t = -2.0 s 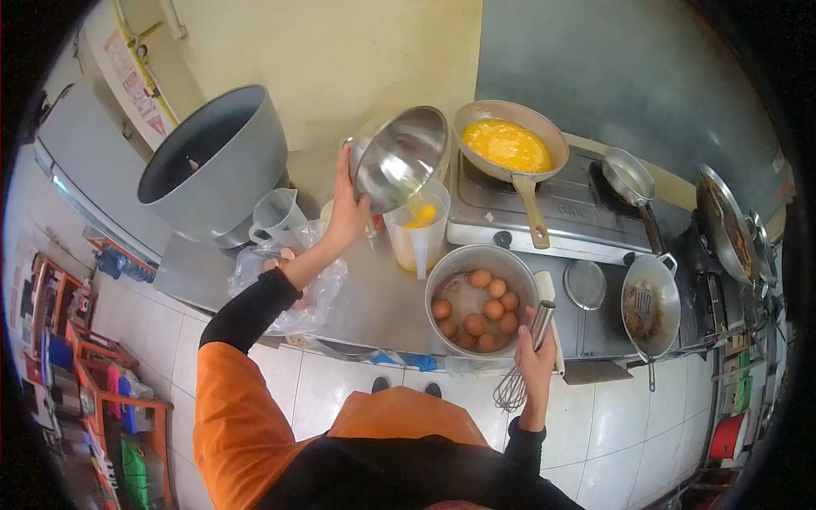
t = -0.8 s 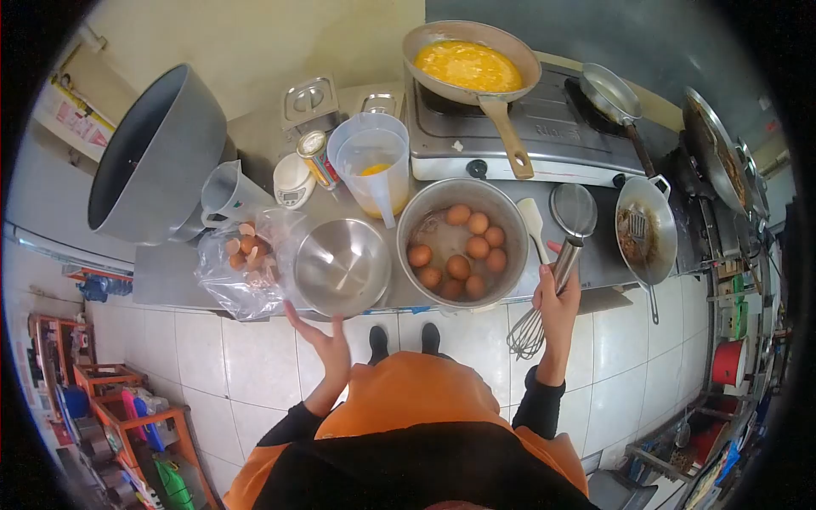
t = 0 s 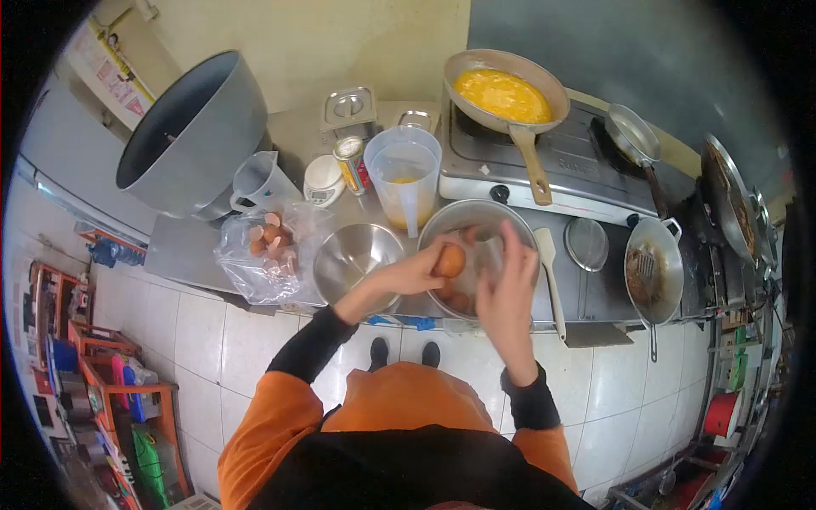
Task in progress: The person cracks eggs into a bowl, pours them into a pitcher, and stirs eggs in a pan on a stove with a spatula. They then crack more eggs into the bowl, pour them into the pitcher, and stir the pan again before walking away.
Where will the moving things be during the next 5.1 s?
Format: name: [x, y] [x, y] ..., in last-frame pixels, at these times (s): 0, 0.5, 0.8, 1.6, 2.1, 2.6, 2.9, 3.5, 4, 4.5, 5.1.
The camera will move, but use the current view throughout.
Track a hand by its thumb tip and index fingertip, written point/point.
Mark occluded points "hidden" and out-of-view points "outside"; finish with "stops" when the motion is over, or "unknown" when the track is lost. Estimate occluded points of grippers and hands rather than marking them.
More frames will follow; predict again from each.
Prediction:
steel wire whisk: [492, 270] [386, 261] [383, 258] [374, 244] [540, 275] [553, 307] [489, 272] [392, 261] [386, 262] [375, 256] [527, 258]
brown egg: [449, 260] [350, 253] [337, 245] [277, 225] hidden hidden hidden hidden hidden hidden hidden
brown egg: [476, 235] [476, 235] [476, 235] [476, 235] [476, 235] [483, 232] [438, 254] [344, 244] [347, 251] [334, 242] hidden
left hand: [446, 278]/[457, 247] [355, 269]/[355, 239] [342, 255]/[344, 236] [297, 233]/[273, 215] [428, 259]/[442, 242] [478, 254]/[491, 233] [436, 254]/[443, 234] [350, 258]/[353, 239] [355, 256]/[353, 233] [345, 255]/[333, 226] [331, 227]/[330, 203]
right hand: [488, 274]/[504, 226] [369, 262]/[355, 222] [350, 256]/[351, 238] [343, 231]/[346, 197] [523, 248]/[535, 217] [538, 284]/[553, 252] [473, 266]/[468, 209] [356, 259]/[355, 235] [354, 259]/[359, 236] [347, 248]/[340, 218] [502, 231]/[522, 204]

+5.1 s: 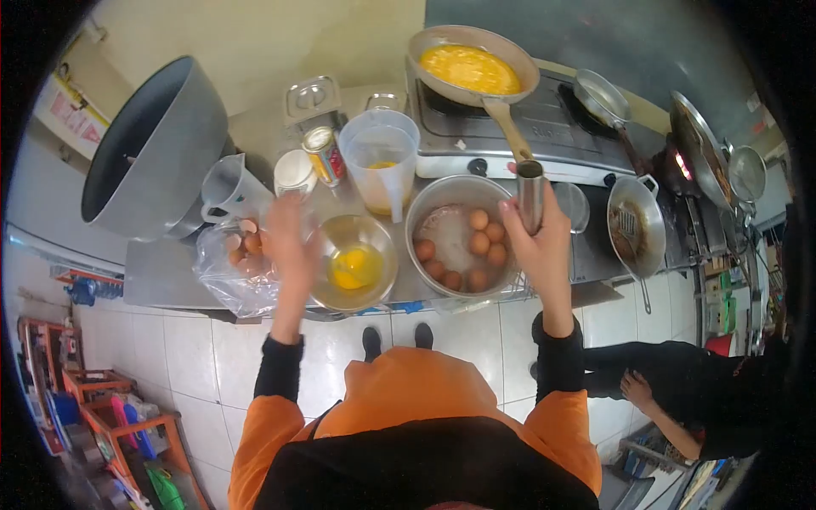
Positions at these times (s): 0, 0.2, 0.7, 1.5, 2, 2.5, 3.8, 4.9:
steel wire whisk: [529, 229] [550, 248] [508, 251] [378, 247] [379, 250] [376, 246] [528, 253] [381, 252]
brown egg: [425, 250] [428, 243] [437, 226] [331, 243] [334, 248] [328, 242] hidden hidden
brown egg: [435, 269] [435, 269] [435, 269] hidden hidden hidden hidden [339, 235]
left hand: [316, 223]/[312, 199] [436, 252]/[444, 244] [433, 250]/[442, 215] [344, 249]/[339, 236] [345, 246]/[348, 241] [329, 255]/[326, 227] [444, 268]/[443, 261] [339, 248]/[341, 231]
right hand: [502, 205]/[518, 176] [530, 222]/[542, 199] [487, 237]/[496, 184] [345, 250]/[348, 232] [344, 252]/[351, 232] [341, 241]/[334, 213] [508, 231]/[518, 200] [344, 249]/[346, 226]

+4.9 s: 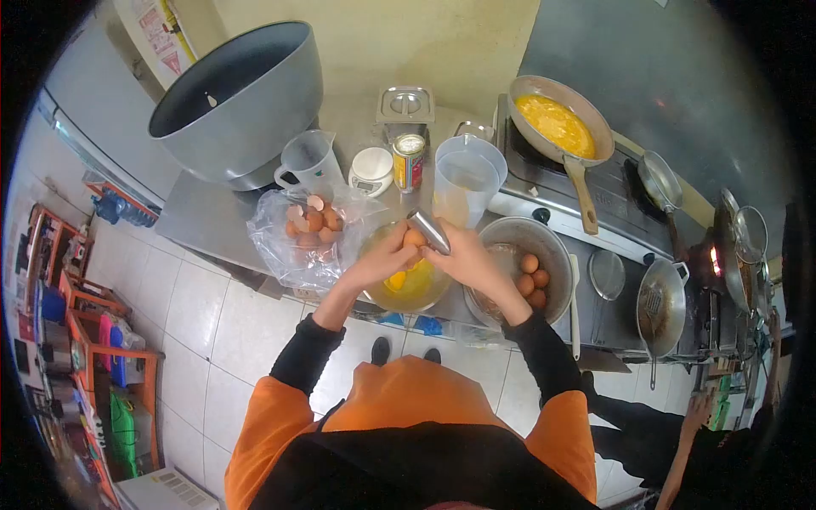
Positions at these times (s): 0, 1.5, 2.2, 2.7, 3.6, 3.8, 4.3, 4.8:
steel wire whisk: [456, 264] [547, 265] [583, 302] [477, 267] [455, 265] stops
brown egg: [414, 238] [298, 215] hidden hidden hidden hidden hidden hidden
brown egg: [489, 308] [489, 308] [461, 276] [434, 245] [416, 246] stops
left hand: [417, 249]/[420, 235] [310, 222]/[301, 209] [497, 310]/[501, 302] [434, 262]/[433, 239] [423, 254]/[422, 238] [422, 256]/[421, 249] stops
right hand: [424, 251]/[431, 231] [526, 243]/[538, 220] [573, 279]/[590, 251] [466, 258]/[464, 208] [426, 255]/[432, 238] stops

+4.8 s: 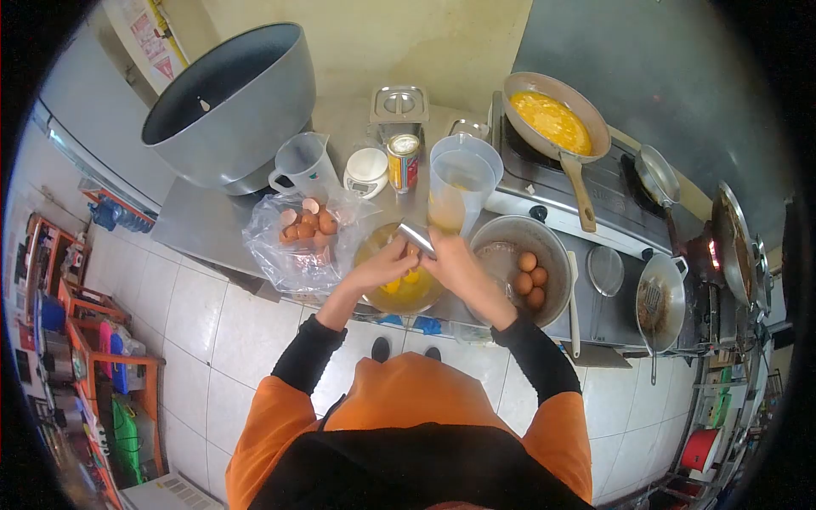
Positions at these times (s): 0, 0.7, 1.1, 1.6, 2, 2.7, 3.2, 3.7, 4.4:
steel wire whisk: [449, 265] [442, 263] [439, 260] [449, 252] [446, 249] [346, 220] [532, 273] [542, 315] [558, 330]
brown egg: [412, 250] [407, 250] [405, 249] hidden hidden [287, 204] stops
left hand: [416, 255]/[417, 253] [406, 258]/[409, 251] [405, 259]/[407, 241] [396, 259]/[398, 239] [392, 254]/[396, 233] [303, 257]/[289, 242] [386, 297]/[395, 293] [378, 293]/[373, 285] [401, 265]/[400, 260]
right hand: [422, 256]/[431, 240] [416, 255]/[418, 236] [415, 253]/[413, 230] [425, 243]/[432, 231] [427, 240]/[434, 230] [310, 213]/[315, 199] [515, 249]/[519, 223] [533, 291]/[538, 271] [549, 312]/[558, 291]

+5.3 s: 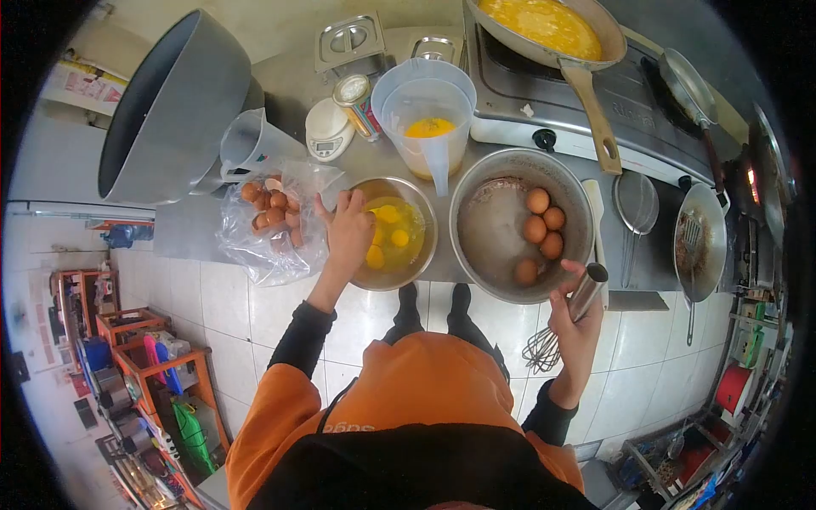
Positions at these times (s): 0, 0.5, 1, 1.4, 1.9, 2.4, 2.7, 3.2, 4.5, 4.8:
small steel mixing bowl: [384, 233] [384, 233] [384, 233] [384, 233] [382, 235] [334, 172] [328, 86] [381, 45] [375, 240] [375, 240]
steel wire whisk: [567, 317] [568, 321] [565, 320] [567, 319] [561, 323] [569, 343] [578, 356] [582, 366] [621, 349] [625, 363]
left hand: [370, 223]/[367, 224] [372, 226]/[372, 224] [378, 226]/[377, 222] [338, 264]/[319, 246] [369, 277]/[376, 266] [303, 246]/[313, 222] [300, 146]/[297, 122] [336, 111]/[283, 62] [391, 299]/[351, 277] [532, 235]/[538, 221]
right hand: [554, 296]/[566, 266] [553, 299]/[565, 271] [550, 299]/[562, 271] [551, 297]/[564, 268] [548, 298]/[561, 265] [564, 315]/[577, 282] [574, 329]/[588, 299] [579, 339]/[595, 310] [662, 327]/[671, 303] [667, 339]/[668, 312]

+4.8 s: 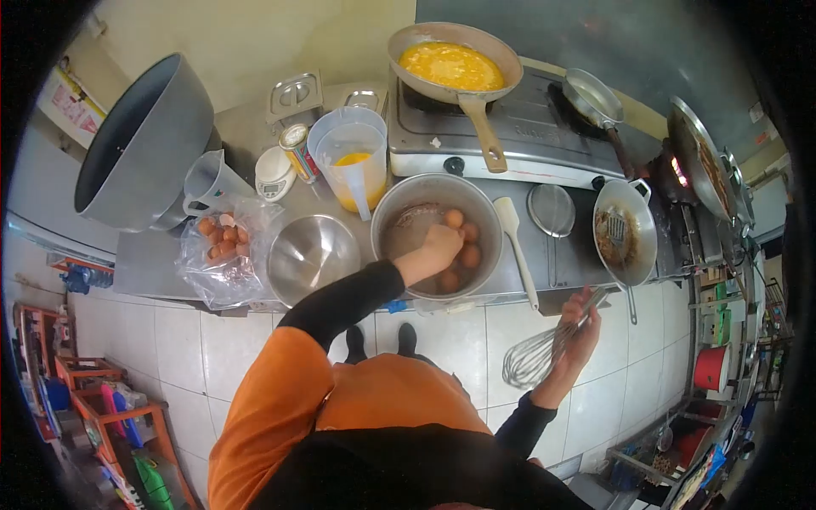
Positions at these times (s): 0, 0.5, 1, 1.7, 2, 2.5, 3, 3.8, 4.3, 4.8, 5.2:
steel wire whisk: [558, 339] [526, 325] [348, 259] [326, 256] [319, 251] [304, 244] [458, 239] [503, 275] [356, 250] [337, 244] [328, 236]
brown egg: [447, 242] [438, 241] [314, 256] [289, 250] [285, 249] [268, 243] hidden hidden hidden hidden hidden
brown egg: [454, 218] [454, 218] [454, 218] [454, 218] [454, 218] [454, 218] [454, 218] [441, 212] [317, 247] [291, 241] [290, 236]
left hand: [451, 249]/[455, 237] [436, 253]/[448, 231] [321, 270]/[309, 242] [291, 254]/[297, 236] [290, 247]/[293, 230] [281, 254]/[267, 223] [249, 228]/[234, 203] [439, 229]/[444, 199] [330, 261]/[324, 225] [295, 249]/[300, 238] [297, 259]/[286, 223]
right hand: [594, 305]/[589, 284] [543, 282]/[547, 257] [333, 256]/[308, 212] [294, 259]/[295, 235] [292, 254]/[288, 231] [278, 247]/[267, 219] [435, 210]/[453, 177] [490, 249]/[514, 206] [341, 245]/[310, 200] [302, 250]/[302, 232] [302, 241]/[298, 217]

